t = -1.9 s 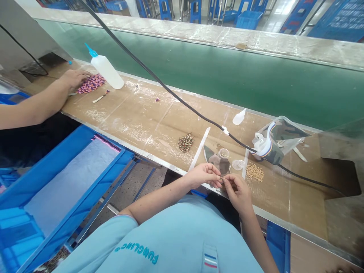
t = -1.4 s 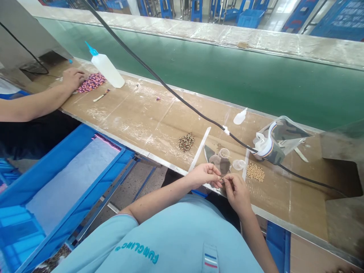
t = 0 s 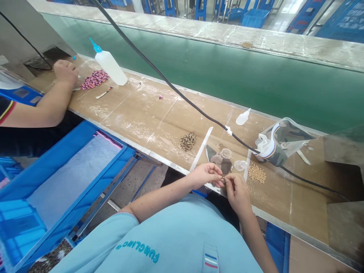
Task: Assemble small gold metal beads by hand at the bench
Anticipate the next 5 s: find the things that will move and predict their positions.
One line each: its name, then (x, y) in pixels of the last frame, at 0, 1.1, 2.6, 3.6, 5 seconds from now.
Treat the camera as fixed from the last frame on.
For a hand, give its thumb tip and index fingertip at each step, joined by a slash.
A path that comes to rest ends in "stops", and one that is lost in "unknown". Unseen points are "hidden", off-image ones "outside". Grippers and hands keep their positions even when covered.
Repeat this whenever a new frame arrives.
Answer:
small gold metal bead: (222, 178) (223, 180) (229, 185) (228, 185) (224, 178)
left hand: (226, 177)/(220, 175) (227, 179)/(220, 176) (228, 186)/(226, 183) (235, 187)/(225, 183) (226, 179)/(221, 176)
right hand: (227, 179)/(225, 181) (226, 180)/(224, 182) (231, 187)/(230, 187) (233, 188)/(230, 191) (229, 186)/(224, 179)

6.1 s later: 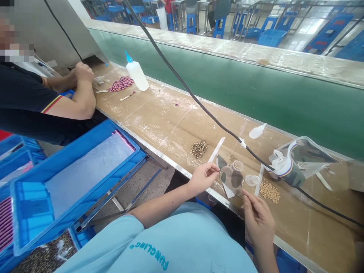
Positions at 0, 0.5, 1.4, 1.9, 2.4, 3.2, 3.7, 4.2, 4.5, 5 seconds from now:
small gold metal bead: hidden hidden hidden hidden (198, 148) (213, 163) (228, 180) (232, 187) (233, 185) (231, 191)
left hand: (219, 175)/(219, 173) (211, 169)/(213, 170) (192, 152)/(196, 153) (196, 150)/(199, 152) (194, 147)/(194, 147) (213, 165)/(212, 161) (228, 182)/(225, 180) (233, 186)/(229, 187) (232, 185)/(231, 186) (237, 192)/(236, 196)
right hand: (245, 199)/(241, 191) (247, 197)/(244, 193) (247, 196)/(247, 194) (247, 196)/(247, 194) (247, 196)/(247, 194) (247, 196)/(245, 194) (249, 200)/(245, 200) (269, 198)/(266, 201) (267, 196)/(264, 200) (260, 198)/(257, 198)

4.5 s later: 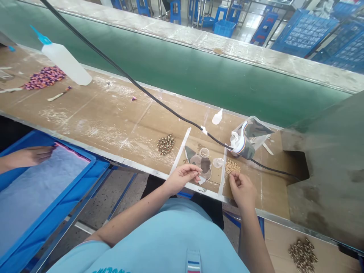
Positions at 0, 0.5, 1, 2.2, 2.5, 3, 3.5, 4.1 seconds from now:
left hand: (199, 173)/(200, 173) (205, 178)/(205, 181) (206, 176)/(206, 177) stops
right hand: (230, 173)/(230, 177) (225, 177)/(224, 177) (207, 177)/(205, 177) (207, 179)/(205, 178) (207, 178)/(204, 178) (207, 178)/(205, 179) (207, 177)/(206, 178) (211, 176)/(209, 178)

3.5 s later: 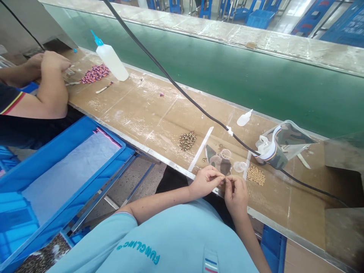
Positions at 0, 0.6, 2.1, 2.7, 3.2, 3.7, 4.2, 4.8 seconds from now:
right hand: (227, 180)/(225, 181) (231, 179)/(229, 181) (248, 166)/(249, 171) (246, 166)/(247, 171) (248, 166)/(248, 170) (234, 179)/(233, 183) (229, 178)/(227, 181) (228, 178)/(226, 181)

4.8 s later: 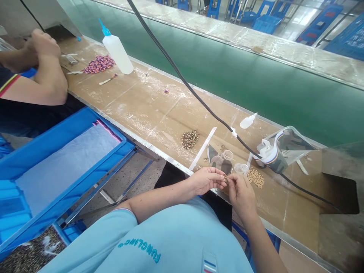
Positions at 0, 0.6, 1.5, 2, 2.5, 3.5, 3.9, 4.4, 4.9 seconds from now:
small gold metal bead: (226, 177) (226, 178) (226, 183) (228, 184) (255, 189) (274, 195) (283, 197) stops
left hand: (226, 178)/(223, 175) (228, 178)/(223, 176) (226, 183)/(222, 183) (227, 184)/(225, 184) (229, 186)/(226, 184) (226, 187)/(225, 187) (227, 188)/(224, 186) (227, 187)/(225, 186) (237, 186)/(232, 185)
right hand: (229, 179)/(227, 182) (230, 183)/(230, 182) (230, 189)/(226, 187) (230, 188)/(228, 186) (256, 190)/(255, 192) unknown

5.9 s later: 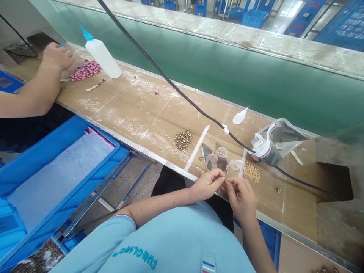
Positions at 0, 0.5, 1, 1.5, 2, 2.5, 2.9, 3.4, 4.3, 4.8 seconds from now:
left hand: (228, 178)/(224, 182) (228, 180)/(224, 182) (226, 181)/(225, 184) (224, 181)/(226, 185) (223, 181)/(226, 185) (223, 182)/(226, 186) (223, 182)/(227, 185) (214, 176)/(216, 176) (175, 149)/(175, 150) (174, 148)/(176, 146)
right hand: (228, 182)/(225, 183) (229, 181)/(226, 183) (229, 182)/(227, 184) (229, 183)/(226, 185) (229, 182)/(227, 184) (229, 183)/(227, 185) (229, 183)/(228, 185) (235, 182)/(235, 181) (245, 166)/(246, 168) (244, 165)/(244, 168)

